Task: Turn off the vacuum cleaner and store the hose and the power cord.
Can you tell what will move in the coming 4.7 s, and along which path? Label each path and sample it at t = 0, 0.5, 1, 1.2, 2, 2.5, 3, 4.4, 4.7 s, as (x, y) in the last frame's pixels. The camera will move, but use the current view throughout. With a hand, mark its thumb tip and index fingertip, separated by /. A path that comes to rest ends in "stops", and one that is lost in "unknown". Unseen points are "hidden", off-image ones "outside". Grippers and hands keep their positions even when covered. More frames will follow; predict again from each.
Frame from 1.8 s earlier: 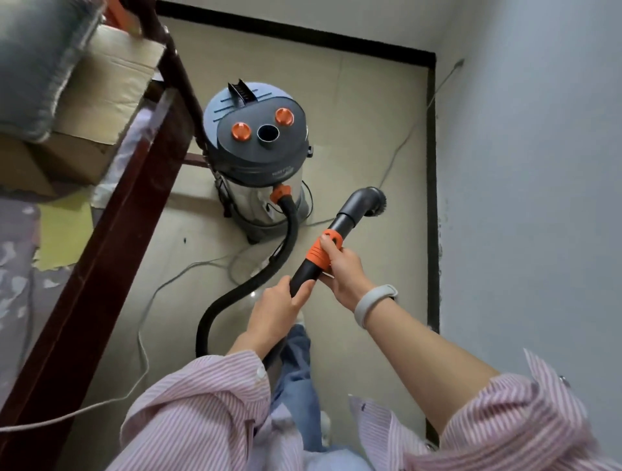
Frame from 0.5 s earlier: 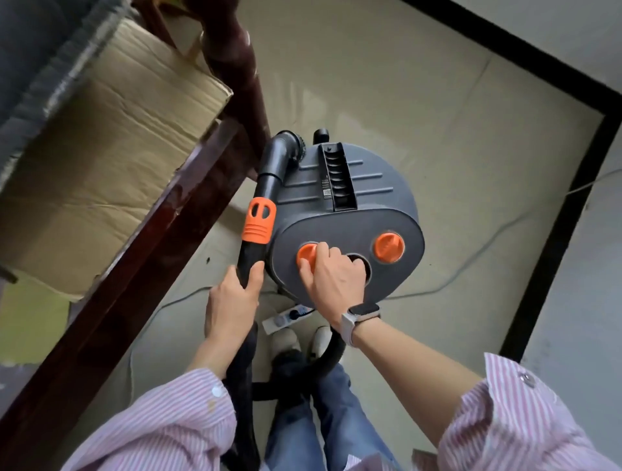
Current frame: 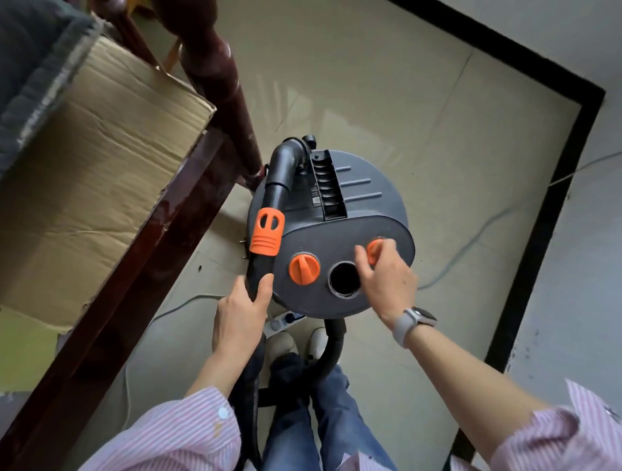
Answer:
black ribbed vacuum hose with nozzle: (248, 384) (252, 381) (226, 363) (211, 353) (277, 239) (268, 227) (289, 203) (291, 162) (301, 179)
left hand: (265, 272)/(258, 292) (270, 266)/(263, 286) (252, 251)/(244, 272) (273, 252)/(255, 265) (297, 232)/(288, 220) (295, 275)/(275, 266) (286, 193)/(275, 169) (332, 195)/(310, 177) (308, 228)/(287, 228)
right hand: (359, 247)/(375, 257) (377, 254)/(390, 252) (354, 241)/(360, 210) (312, 205)/(276, 175) (370, 170)/(360, 149) (378, 114)/(371, 97) (359, 163)/(352, 142) (366, 62)/(373, 35) (389, 95)/(389, 73)

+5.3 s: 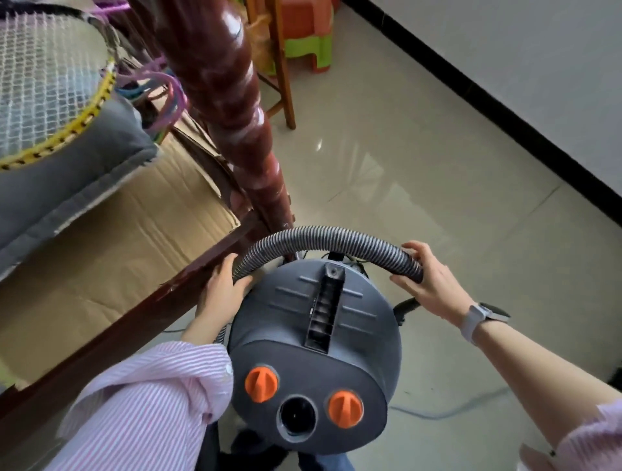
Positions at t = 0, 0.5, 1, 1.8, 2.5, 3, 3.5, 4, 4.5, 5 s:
black ribbed vacuum hose with nozzle: (311, 238) (317, 254) (311, 257) (257, 266) stops
black power cord with plug: (358, 264) (358, 264) (358, 264) (358, 264) (358, 264) (358, 264) (310, 393) (329, 384) (336, 395) (302, 426)
left hand: (249, 277)/(235, 255) (300, 251)/(296, 233) (299, 251)/(298, 237) (273, 347)/(271, 317) (257, 439)/(260, 391) (244, 465)/(255, 425) (234, 411)/(237, 392) (253, 393)/(254, 381) (253, 390)/(252, 374) (239, 431)/(241, 426)
right hand: (392, 277)/(402, 248) (352, 260)/(356, 251) (348, 262)/(354, 255) (321, 388)/(328, 352) (298, 445)/(337, 409) outside/(328, 441) (262, 417)/(264, 408) (272, 390)/(274, 385) (277, 384)/(279, 385) (256, 444)/(254, 448)

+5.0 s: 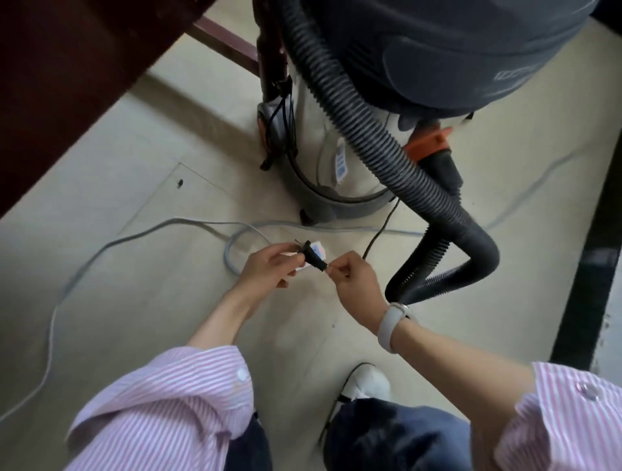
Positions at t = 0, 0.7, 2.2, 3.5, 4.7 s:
black power cord with plug: (374, 241) (370, 274) outside outside outside
left hand: (300, 255)/(302, 247) (342, 305)/(337, 299) outside outside outside
right hand: (329, 268)/(329, 271) (452, 299)/(441, 293) unknown

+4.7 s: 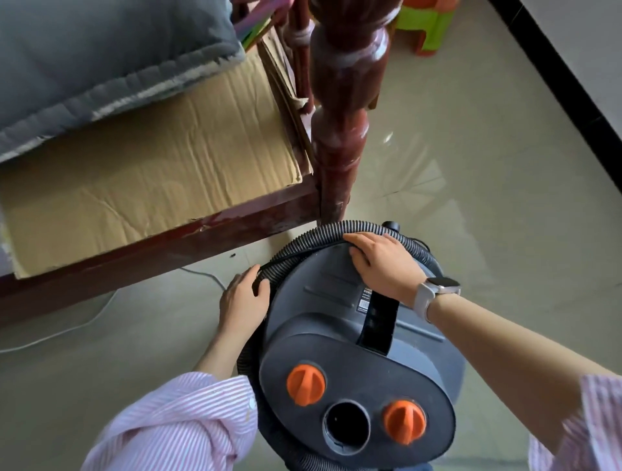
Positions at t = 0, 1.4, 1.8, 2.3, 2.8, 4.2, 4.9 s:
black ribbed vacuum hose with nozzle: (306, 241) (347, 261) (374, 252) (445, 253) (430, 247) (462, 291) (429, 271)
black power cord with plug: (296, 254) (416, 261) stops
left hand: (265, 278)/(258, 263) (451, 284)/(460, 273) (467, 294)/(486, 283) (505, 453)/(511, 422) outside (304, 441)/(296, 422) (259, 429)/(248, 409)
right hand: (355, 245)/(345, 231) (463, 315)/(452, 299) (514, 354)/(509, 333) (542, 416)/(566, 416) (487, 443)/(501, 458) (431, 402)/(434, 415) (410, 428)/(419, 408)

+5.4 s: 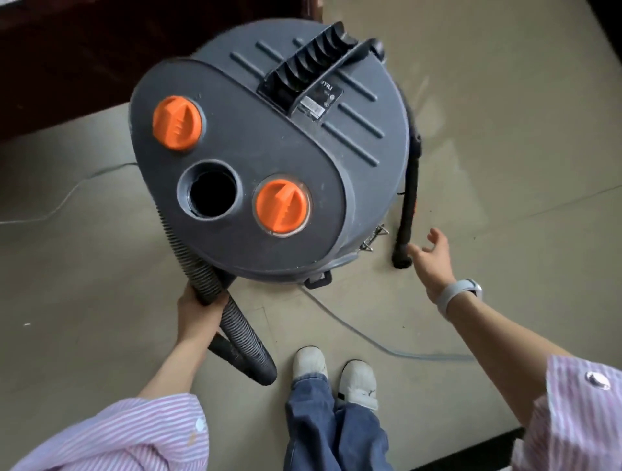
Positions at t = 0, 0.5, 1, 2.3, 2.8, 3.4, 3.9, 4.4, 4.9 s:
black ribbed vacuum hose with nozzle: (219, 306) (217, 314) (221, 310) outside outside outside (321, 16) (367, 74) (381, 111)
left hand: (224, 293)/(210, 280) (189, 243)/(182, 226) (218, 256)/(215, 264) outside (316, 17)/outside (293, 7)/outside (365, 28)/(352, 18) (371, 47)/(350, 23) (384, 84)/(337, 50)
right hand: (408, 242)/(429, 228) (418, 180)/(427, 159) (380, 251)/(376, 240) outside (484, 6)/outside (437, 26)/(448, 36) (383, 104)/(392, 113) (461, 215)/(464, 210) (458, 213)/(461, 210)

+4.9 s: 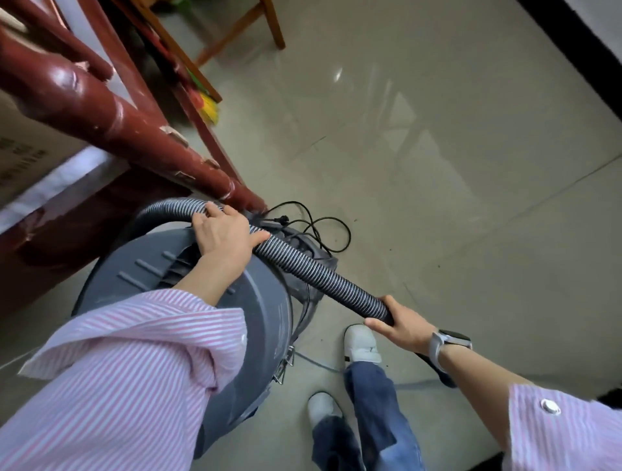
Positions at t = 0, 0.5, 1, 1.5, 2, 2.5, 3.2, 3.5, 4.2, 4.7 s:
black ribbed vacuum hose with nozzle: (272, 248) (282, 251) (301, 261) (311, 287) (356, 320) (444, 310) outside outside (269, 290) (262, 254)
left hand: (265, 230)/(220, 210) (263, 229)/(227, 208) (427, 442)/(406, 395) (425, 428)/(423, 431) (441, 403)/(450, 411) outside outside outside outside outside/(141, 469)
right hand: (362, 319)/(374, 304) (390, 336)/(400, 316) (374, 359)/(389, 363) (461, 421)/(434, 392) outside outside outside (211, 454)/(216, 409) (314, 358)/(324, 351) (286, 329)/(299, 261)

